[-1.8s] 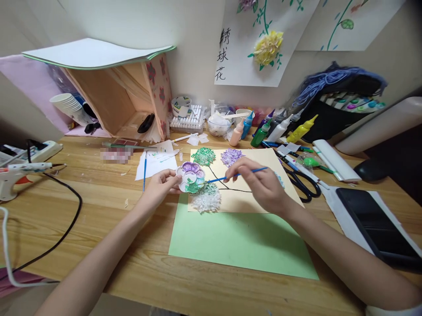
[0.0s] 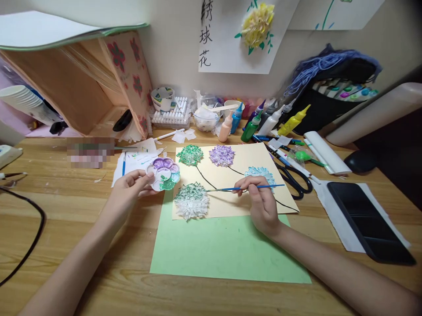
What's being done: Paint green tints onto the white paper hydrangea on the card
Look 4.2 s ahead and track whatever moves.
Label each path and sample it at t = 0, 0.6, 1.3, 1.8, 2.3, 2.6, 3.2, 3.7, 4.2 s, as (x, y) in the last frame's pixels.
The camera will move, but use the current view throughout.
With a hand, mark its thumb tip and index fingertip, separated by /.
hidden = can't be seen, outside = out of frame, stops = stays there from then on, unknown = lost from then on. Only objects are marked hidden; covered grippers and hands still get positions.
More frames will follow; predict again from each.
flower-shaped paint palette: (164, 174) (164, 174) (159, 171) (171, 183) (167, 178) (158, 169) (161, 170) (163, 172) (170, 176)
blue paintbrush: (245, 188) (246, 187) (251, 192) (227, 209) (240, 198) (250, 190) (250, 188) (252, 189) (250, 198)
left hand: (158, 173)/(152, 178) (158, 173)/(152, 179) (155, 171)/(150, 177) (167, 181)/(161, 186) (163, 177)/(156, 181) (153, 171)/(148, 175) (157, 171)/(150, 175) (159, 172)/(153, 176) (164, 176)/(159, 180)
right hand: (253, 185)/(244, 188) (253, 184)/(245, 186) (252, 193)/(242, 195) (232, 213)/(214, 209) (245, 203)/(233, 201) (258, 183)/(250, 193) (256, 182)/(248, 191) (256, 183)/(247, 191) (250, 198)/(236, 197)

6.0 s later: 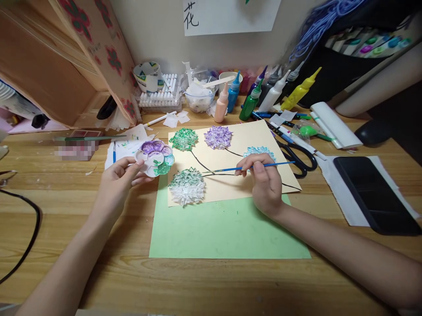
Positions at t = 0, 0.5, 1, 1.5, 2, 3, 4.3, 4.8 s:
right hand: (255, 162)/(242, 170) (250, 162)/(237, 170) (249, 162)/(237, 171) (251, 165)/(238, 174) (250, 165)/(238, 175) (260, 167)/(246, 176) (253, 171)/(242, 182) (252, 171)/(240, 182)

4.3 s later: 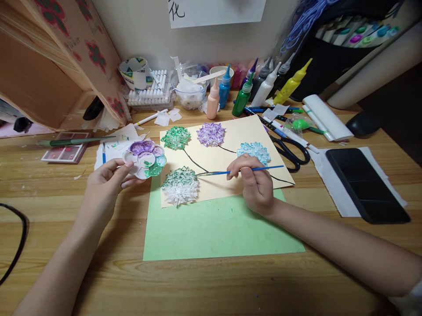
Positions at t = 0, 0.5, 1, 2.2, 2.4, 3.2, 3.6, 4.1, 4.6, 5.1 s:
blue paintbrush: (240, 170) (240, 171) (236, 170) (242, 167) (240, 170) (239, 173) (241, 170) (242, 171) (247, 171) (248, 174)
right hand: (244, 169)/(233, 180) (243, 168)/(232, 180) (242, 168)/(230, 179) (250, 157)/(243, 170) (246, 160)/(239, 173) (245, 164)/(238, 178) (247, 163)/(240, 176) (249, 163)/(240, 175) (252, 164)/(243, 176) (254, 165)/(245, 179)

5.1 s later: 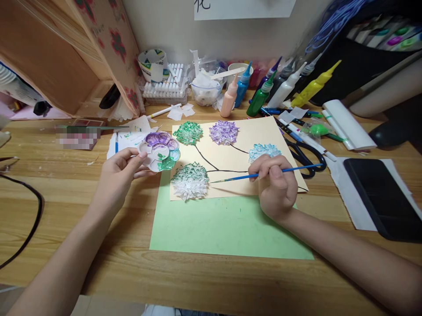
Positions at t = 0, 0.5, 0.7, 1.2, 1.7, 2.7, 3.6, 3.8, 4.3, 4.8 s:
flower-shaped paint palette: (160, 151) (166, 156) (168, 157) (168, 158) (162, 153) (161, 152) (164, 153) (170, 158) (174, 160) (142, 147)
blue paintbrush: (265, 174) (253, 180) (234, 183) (254, 176) (260, 169) (260, 169) (271, 168) (259, 180) (231, 185) (253, 157)
left hand: (149, 153)/(145, 158) (157, 157)/(153, 162) (160, 159)/(156, 163) (159, 159)/(155, 163) (152, 154)/(147, 159) (150, 152)/(145, 157) (153, 155)/(148, 160) (159, 158)/(153, 163) (167, 163)/(162, 165) (133, 149)/(130, 155)
right hand: (273, 165)/(260, 179) (251, 181)/(238, 181) (236, 188)/(221, 185) (259, 176)/(246, 177) (268, 161)/(266, 170) (267, 163)/(264, 171) (277, 162)/(268, 171) (262, 181)/(249, 182) (240, 187)/(225, 188) (269, 159)/(254, 159)

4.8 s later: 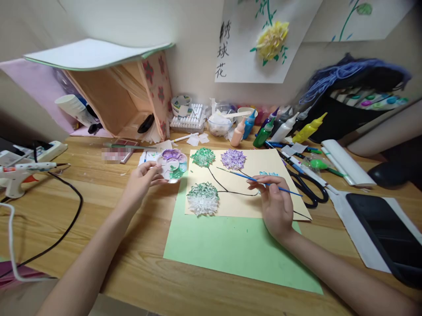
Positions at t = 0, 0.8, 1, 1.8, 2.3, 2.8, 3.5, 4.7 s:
flower-shaped paint palette: (171, 165) (155, 173) stops
blue paintbrush: (258, 182) (266, 186) (261, 184) (264, 197) (293, 211) (388, 214) (395, 216) (410, 212)
peach paint bottle: (237, 133) (237, 133) (237, 133) (237, 133) (240, 130) (252, 120) (263, 105) hidden
left hand: (166, 166)/(160, 170) (186, 169)/(183, 172) (194, 170)/(191, 172) (192, 167)/(186, 166) (241, 132)/(236, 123) (256, 109)/(246, 111) (274, 98)/(269, 94) (267, 128)/(266, 124)
right hand: (272, 185)/(259, 183) (276, 186)/(262, 185) (276, 188)/(260, 187) (275, 201)/(258, 203) (313, 213)/(294, 218) outside/(393, 221) outside/(394, 222) outside/(417, 222)

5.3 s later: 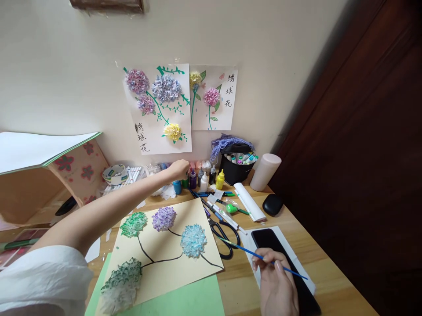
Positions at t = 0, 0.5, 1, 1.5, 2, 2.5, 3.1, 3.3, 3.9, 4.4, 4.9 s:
blue paintbrush: (264, 259) (260, 258) (262, 257) (264, 254) (265, 254) (265, 253) (268, 252) (271, 252) (267, 246) (265, 246) (264, 244)
blue paint bottle: (177, 187) (177, 188) (184, 172) (196, 166) hidden hidden hidden hidden hidden hidden hidden
white paint bottle: (204, 183) (204, 183) (204, 183) (204, 183) (204, 183) (204, 183) (204, 183) (205, 182) (199, 162) hidden hidden
left hand: (184, 178)/(187, 175) (178, 184)/(177, 179) (183, 167)/(183, 164) (197, 162)/(198, 156) (200, 169)/(199, 164) (207, 174)/(209, 172) (204, 180)/(206, 179) (206, 178)/(208, 177) (201, 159)/(202, 155) (202, 167)/(202, 163) (215, 163)/(211, 160)
right hand: (274, 259)/(267, 265) (271, 260)/(266, 265) (272, 258)/(266, 264) (273, 255)/(268, 260) (273, 255)/(267, 259) (272, 254)/(266, 259) (276, 253)/(271, 258) (280, 252)/(273, 257) (279, 246)/(271, 251) (277, 245)/(268, 250) (276, 242)/(267, 248)

